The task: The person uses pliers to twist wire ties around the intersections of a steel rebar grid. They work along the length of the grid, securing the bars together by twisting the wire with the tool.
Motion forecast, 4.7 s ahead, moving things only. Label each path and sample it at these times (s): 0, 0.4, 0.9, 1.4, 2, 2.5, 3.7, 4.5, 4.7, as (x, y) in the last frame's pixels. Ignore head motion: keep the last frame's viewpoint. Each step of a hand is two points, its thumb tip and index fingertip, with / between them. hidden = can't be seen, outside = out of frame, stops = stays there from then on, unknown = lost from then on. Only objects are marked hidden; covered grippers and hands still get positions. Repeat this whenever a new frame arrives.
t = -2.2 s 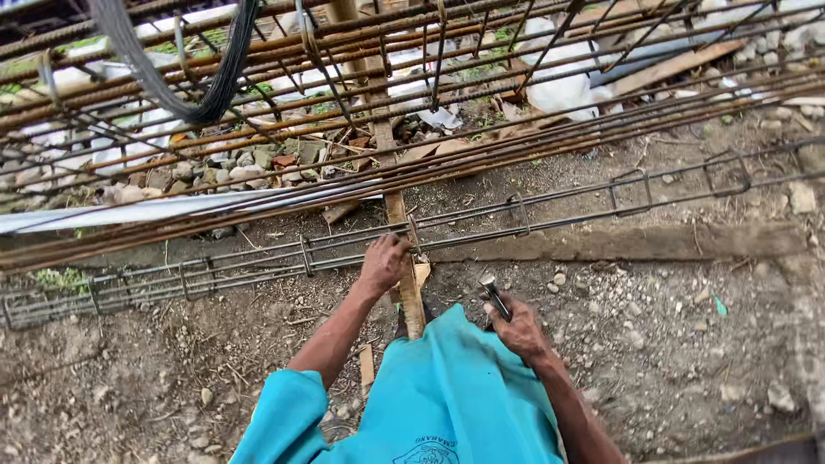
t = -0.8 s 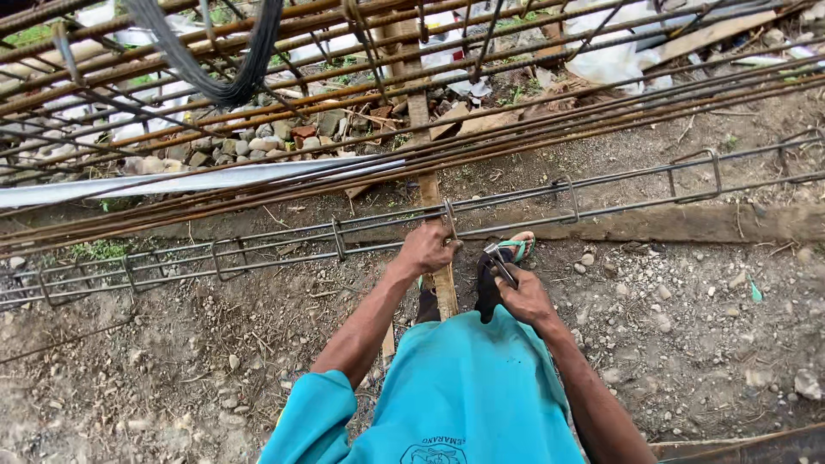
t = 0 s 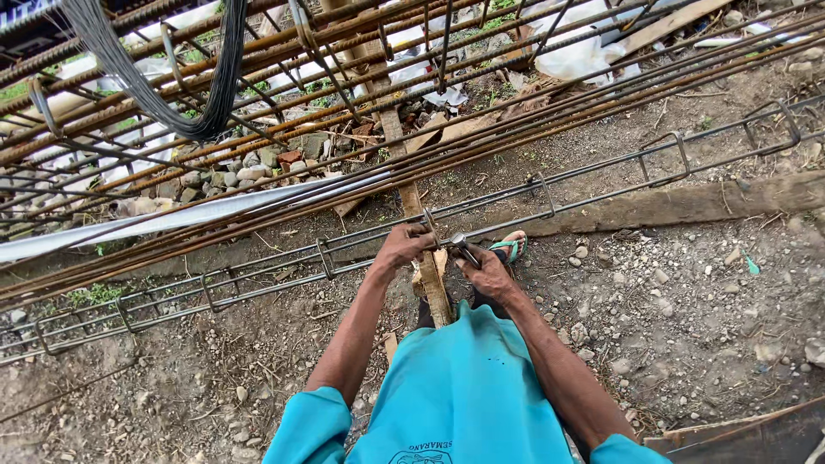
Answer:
red-handled steel pliers: (470, 256) (468, 254) (461, 255) (463, 253) (459, 251) (463, 250) (461, 239) (474, 268) (449, 261)
left hand: (437, 236)/(429, 237) (424, 235)/(428, 244) (436, 242)/(435, 245) (442, 243)/(434, 239) (434, 243)/(431, 241) (441, 238)/(439, 250) (447, 242)/(439, 255) (442, 244)/(433, 256) (440, 245)/(432, 255)
right hand: (457, 260)/(453, 254) (444, 254)/(444, 252) (438, 247)/(442, 252) (443, 244)/(443, 254) (443, 248)/(444, 248) (434, 245)/(440, 247) (458, 251)/(454, 255) (457, 249)/(464, 255) (438, 253)/(438, 254)

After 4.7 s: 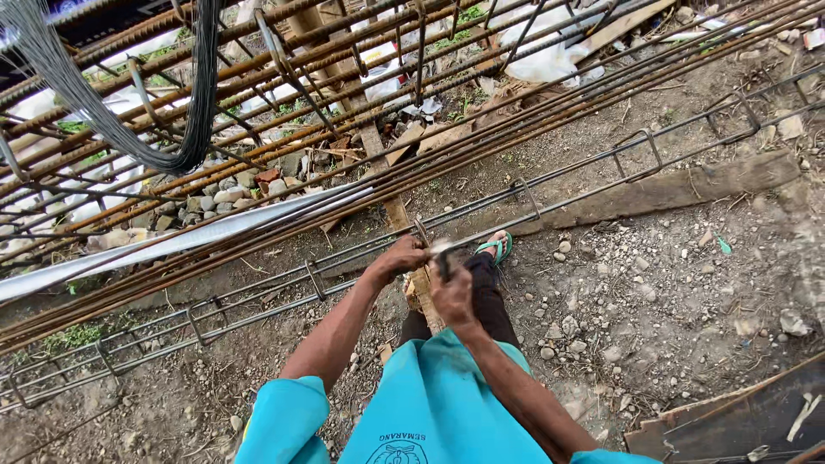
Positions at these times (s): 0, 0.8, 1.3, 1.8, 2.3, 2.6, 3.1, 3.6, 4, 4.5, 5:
red-handled steel pliers: (445, 269) (464, 302) (468, 303) (463, 304) (471, 294) (466, 304) (464, 318) (498, 311) (582, 335) (373, 344) (363, 374)
left hand: (433, 253)/(426, 264) (443, 251)/(423, 250) (438, 251)/(424, 252) (426, 256)/(417, 250) (463, 256)/(471, 272) (461, 258)/(475, 264) (469, 272)/(462, 283) (480, 285)/(491, 284) (502, 296)/(525, 295) (299, 295)/(341, 290) (308, 277)/(315, 260)
right hand: (433, 263)/(433, 264) (453, 316)/(438, 296) (460, 305)/(452, 295) (450, 303)/(456, 297) (458, 325)/(480, 307) (467, 332)/(471, 334) (453, 347)/(468, 354) (495, 346)/(499, 347) (548, 333)/(546, 323) (352, 337)/(354, 340) (340, 360)/(336, 340)

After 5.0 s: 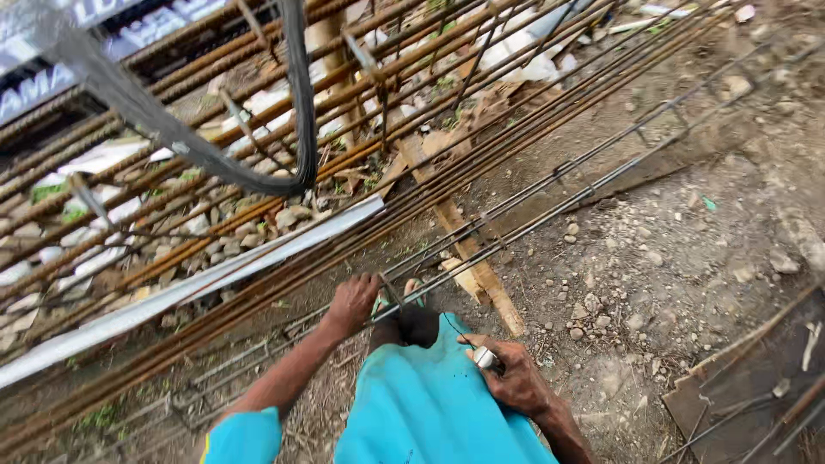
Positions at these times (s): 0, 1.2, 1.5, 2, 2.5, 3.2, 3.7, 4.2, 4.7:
red-handled steel pliers: (496, 366) (465, 324) (472, 323) (492, 300) (452, 306) (437, 295) (409, 284) (406, 279) (400, 278)
thin piece of tie wire: (454, 327) hidden hidden hidden (398, 300) (381, 284) (378, 276) (374, 271) (370, 274)
left hand: (375, 293)/(378, 275) (405, 292)/(373, 280) (398, 288)/(375, 274) (394, 302)/(374, 280) (400, 307)/(373, 285) (362, 278)/(367, 286) (374, 268)/(370, 290) (364, 267)/(366, 281) (372, 270)/(369, 283)
right hand: (469, 358)/(458, 339) (441, 320)/(426, 303) (451, 321)/(438, 307) (467, 296)/(459, 292) (429, 312)/(413, 293) (414, 297)/(396, 289) (395, 288)/(394, 287) (391, 287)/(394, 293) (388, 284)/(391, 293)

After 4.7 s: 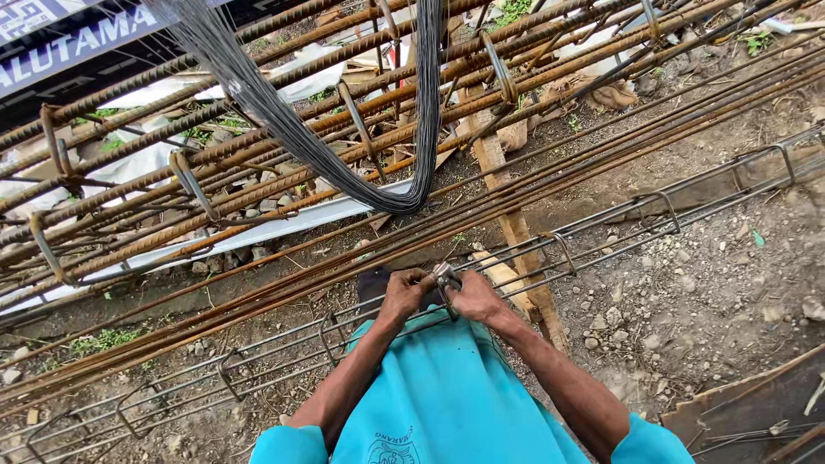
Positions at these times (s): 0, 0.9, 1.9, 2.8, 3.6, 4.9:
red-handled steel pliers: (463, 289) (468, 293) (473, 288) (477, 289) (475, 284) (451, 265)
left hand: (436, 276)/(432, 289) (440, 279)/(434, 290) (440, 275)/(443, 277) (448, 273)/(439, 279) (422, 298)/(423, 294) (432, 288)/(429, 298)
right hand: (451, 293)/(451, 301) (451, 293)/(448, 297) (451, 286)/(452, 293) (448, 280)/(452, 287) (451, 280)/(453, 287) (432, 284)/(439, 282)

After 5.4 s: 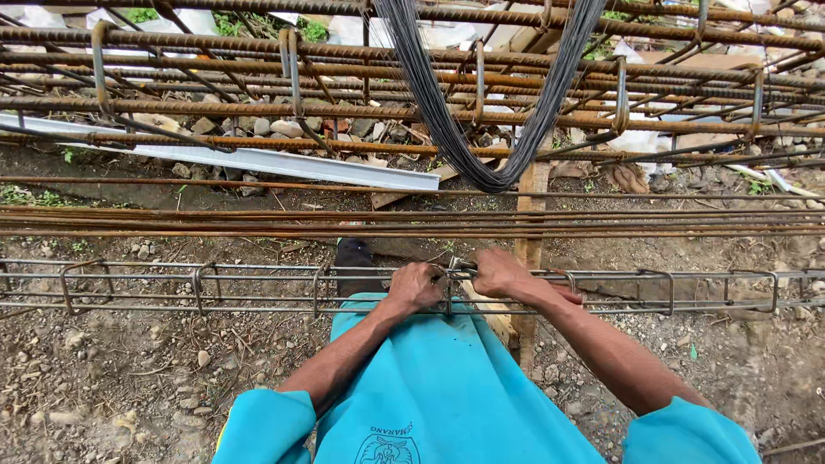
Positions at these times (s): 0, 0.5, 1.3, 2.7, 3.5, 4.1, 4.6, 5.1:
red-handled steel pliers: (498, 276) (516, 281) (506, 261) (513, 273) (515, 268) (520, 296) (435, 390) (360, 386)
thin piece of tie wire: (449, 273) (467, 271) (454, 272) hidden hidden hidden hidden hidden
left hand: (444, 282)/(439, 281) (458, 280)/(461, 266) (459, 261)/(456, 266) (505, 287)/(511, 265) (515, 294)/(515, 269) (514, 302)/(521, 286) (441, 415)/(438, 390) (352, 391)/(345, 384)
right hand: (480, 282)/(476, 270) (484, 256)/(490, 264) (514, 270)/(500, 263) (517, 296)/(525, 269) (552, 287)/(534, 253) (552, 317)/(558, 294) (484, 402)/(479, 388) (462, 426)/(468, 427)

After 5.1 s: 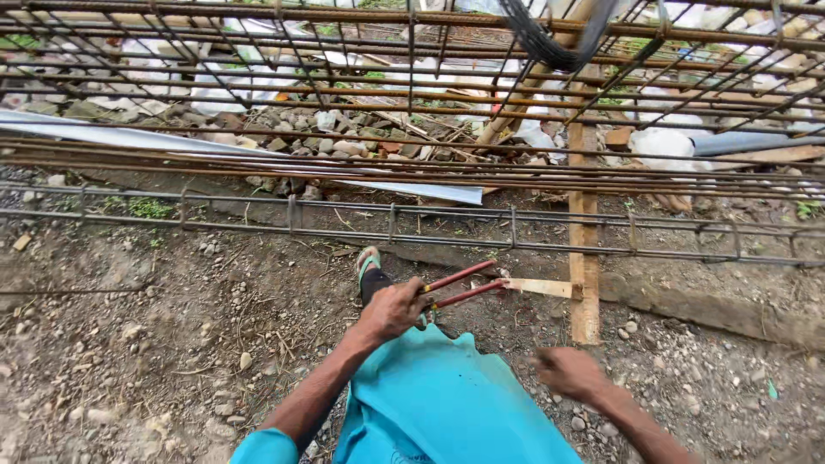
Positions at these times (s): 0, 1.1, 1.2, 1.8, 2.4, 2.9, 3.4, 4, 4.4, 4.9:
red-handled steel pliers: (434, 295) (247, 283) (235, 288) (146, 235) (143, 203) (135, 222) (132, 208) (102, 197) (132, 208) (108, 189)
left hand: (427, 298)/(420, 294) (156, 335)/(188, 310) (141, 310)/(181, 305) (67, 209)/(76, 194) (80, 167)/(99, 163) (75, 175)/(106, 168) (109, 195)/(125, 200) (78, 156)/(53, 163) (88, 163)/(88, 174) (84, 167)/(88, 180)
right hand: (530, 362)/(536, 369) (227, 290)/(237, 294) (211, 289)/(222, 307) (146, 239)/(135, 224) (126, 206)/(141, 212) (121, 229)/(145, 230) (116, 208)/(129, 219) (94, 182)/(93, 188) (121, 196)/(122, 204) (98, 179)/(102, 184)

